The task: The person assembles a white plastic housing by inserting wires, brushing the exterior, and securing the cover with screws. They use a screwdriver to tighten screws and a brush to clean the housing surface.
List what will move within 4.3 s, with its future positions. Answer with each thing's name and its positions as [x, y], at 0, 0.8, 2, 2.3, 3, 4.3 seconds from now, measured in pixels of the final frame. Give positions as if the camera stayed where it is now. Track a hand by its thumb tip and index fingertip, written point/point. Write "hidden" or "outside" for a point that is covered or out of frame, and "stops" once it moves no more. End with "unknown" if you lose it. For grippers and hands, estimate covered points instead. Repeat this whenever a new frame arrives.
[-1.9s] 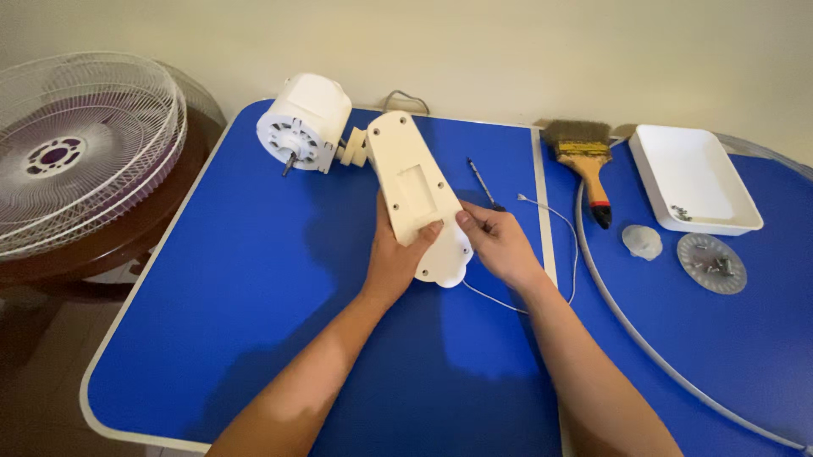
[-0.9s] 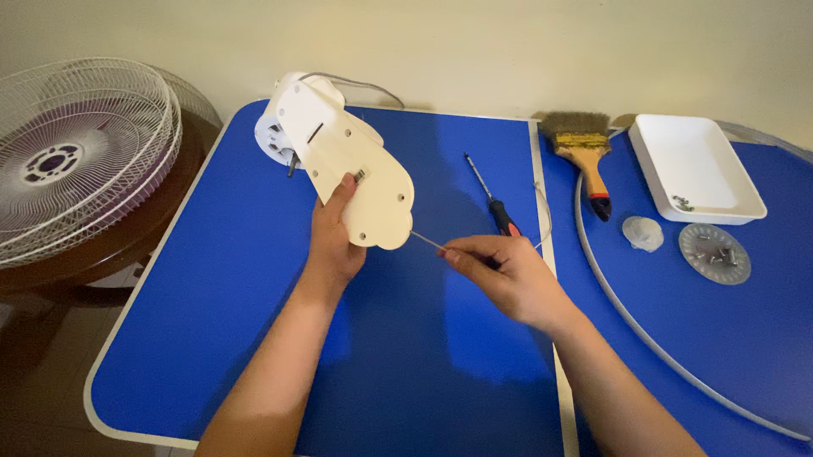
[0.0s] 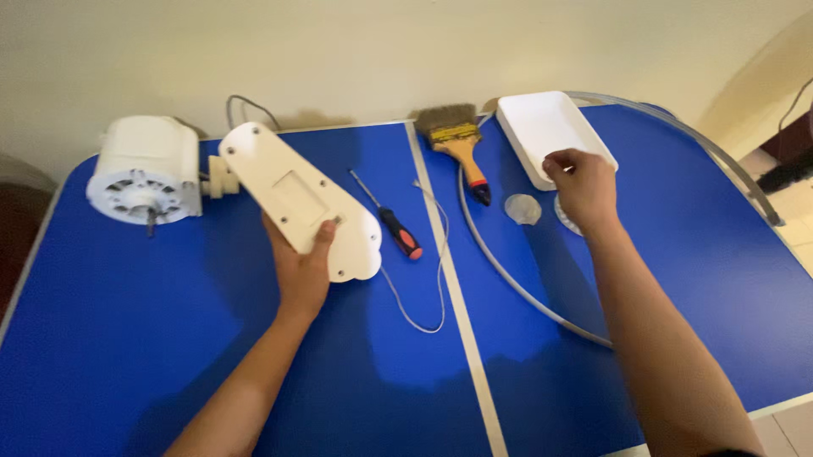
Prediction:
black and red screwdriver: [387, 217] [387, 217] [387, 217] [386, 214] [447, 203] [471, 226]
left hand: [329, 224]/[278, 193] [326, 227]/[276, 197] [316, 234]/[265, 203] [319, 235]/[266, 204] [313, 223]/[263, 191] [314, 223]/[261, 193]
right hand: [546, 163]/[550, 160] [554, 162]/[563, 159] [362, 267]/[366, 247] [389, 253]/[396, 236] [488, 198]/[476, 200] [524, 218]/[510, 218]

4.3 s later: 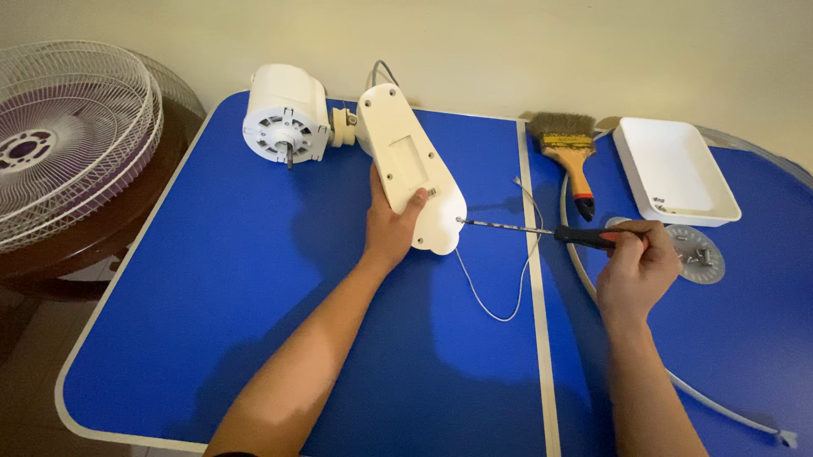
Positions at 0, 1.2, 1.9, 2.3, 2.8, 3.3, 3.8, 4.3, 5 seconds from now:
black and red screwdriver: [561, 234] [557, 235] [558, 233] [555, 235] [556, 236] [554, 237] [544, 240] [529, 242] [522, 200]
right hand: [629, 234]/[613, 231] [629, 238]/[611, 235] [630, 237]/[613, 232] [626, 238]/[611, 237] [628, 240]/[616, 236] [626, 239]/[614, 238] [604, 244]/[602, 241] [559, 255]/[570, 240] [562, 184]/[572, 188]

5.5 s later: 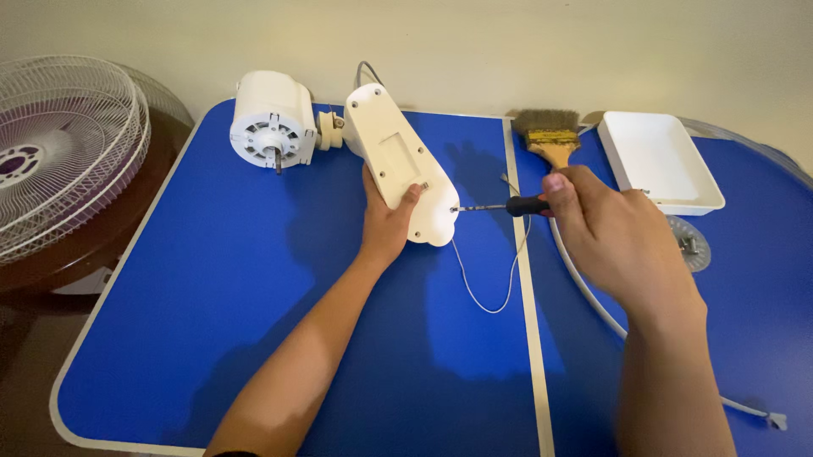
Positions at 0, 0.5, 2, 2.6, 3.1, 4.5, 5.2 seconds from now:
right hand: [559, 183]/[566, 197] [553, 196]/[555, 195] [554, 207]/[585, 235] [556, 206]/[585, 211] [553, 192]/[584, 200] [538, 199]/[569, 229] [537, 221]/[565, 213]

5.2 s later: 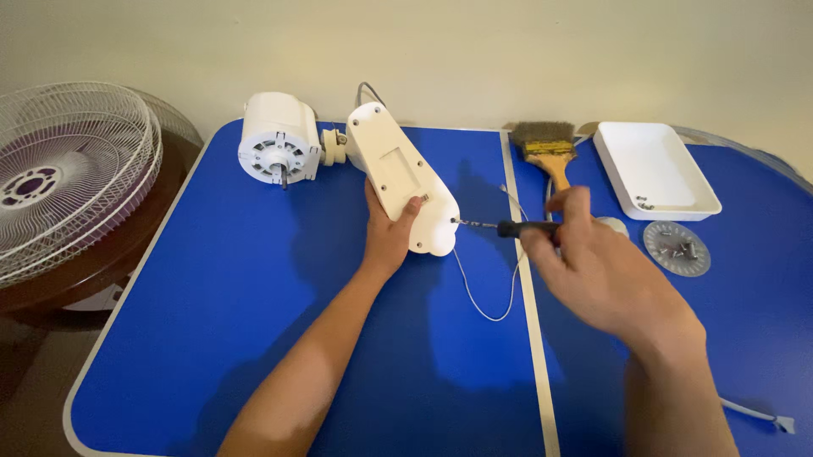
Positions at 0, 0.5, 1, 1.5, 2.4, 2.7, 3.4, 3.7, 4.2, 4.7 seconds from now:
white fan housing with motor: [396, 175] [397, 175] [400, 173] [389, 173] [375, 163] stops
black and red screwdriver: [508, 228] [504, 228] [502, 225] [488, 234] [464, 230] [466, 225] [471, 226] [465, 227] [469, 226] [469, 221]
small metal screw: [453, 220] [453, 220] [452, 219] [434, 227] [420, 216] stops
left hand: [416, 198]/[377, 168] [416, 198]/[373, 169] [416, 198]/[376, 168] [399, 197]/[374, 161] [383, 185]/[356, 158] stops
right hand: [532, 228]/[560, 220] [524, 219]/[548, 232] [515, 227]/[535, 236] [497, 253]/[514, 233] [464, 241]/[484, 243] [468, 234]/[492, 238] [479, 244]/[497, 234] [466, 234]/[483, 230] [476, 249]/[490, 209] [484, 243]/[497, 226]

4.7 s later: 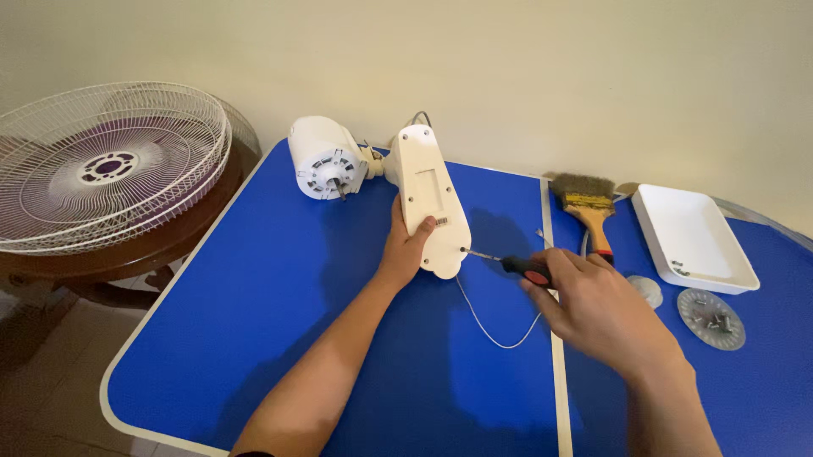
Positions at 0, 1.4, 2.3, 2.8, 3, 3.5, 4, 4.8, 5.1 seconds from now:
white fan housing with motor: [427, 196] [422, 201] [437, 209] [437, 211] [437, 212] [440, 212] [428, 212] [432, 227] [430, 225]
black and red screwdriver: [511, 263] [547, 242] [528, 262] stops
small metal screw: [464, 250] [468, 277] stops
small metal screw: hidden hidden hidden hidden hidden [666, 267] [595, 234] [429, 158] [414, 157]
left hand: [430, 218]/[406, 191] [430, 225]/[405, 197] [449, 236]/[417, 207] [448, 240]/[422, 211] [449, 241]/[420, 211] [450, 239]/[421, 211] [435, 238]/[410, 207] [426, 247]/[400, 207] [422, 242]/[398, 203]
right hand: [527, 286]/[541, 271] [566, 258]/[574, 244] [579, 261]/[584, 251] [679, 267]/[684, 264] [671, 270]/[677, 266] [675, 276]/[680, 275] [615, 192]/[616, 194] [435, 165]/[438, 155] [422, 156]/[417, 149]

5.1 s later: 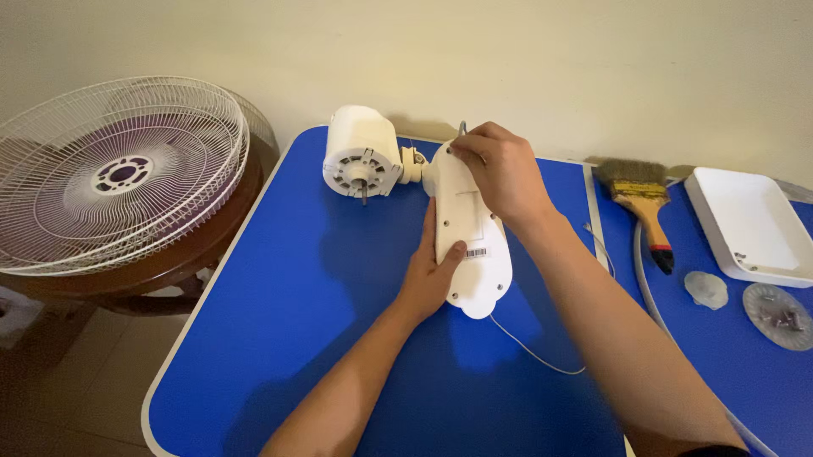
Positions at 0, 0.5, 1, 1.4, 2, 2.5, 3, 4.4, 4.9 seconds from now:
black and red screwdriver: [574, 257] [574, 257] [574, 257] [574, 257] [617, 209] [554, 174] [545, 172] [550, 171] [553, 169]
left hand: [460, 242]/[431, 199] [459, 243]/[429, 201] [460, 243]/[429, 199] [460, 246]/[432, 203] [466, 242]/[430, 199] [465, 241]/[431, 199] [465, 240]/[434, 198] [459, 215]/[446, 144] [457, 216]/[446, 142]
right hand: [459, 150]/[453, 142] [456, 155]/[446, 141] [475, 165]/[473, 147] [583, 252]/[610, 245] [641, 205]/[652, 211] [590, 166]/[598, 165] [576, 167]/[588, 160] [579, 170]/[591, 159] [585, 164]/[597, 157]

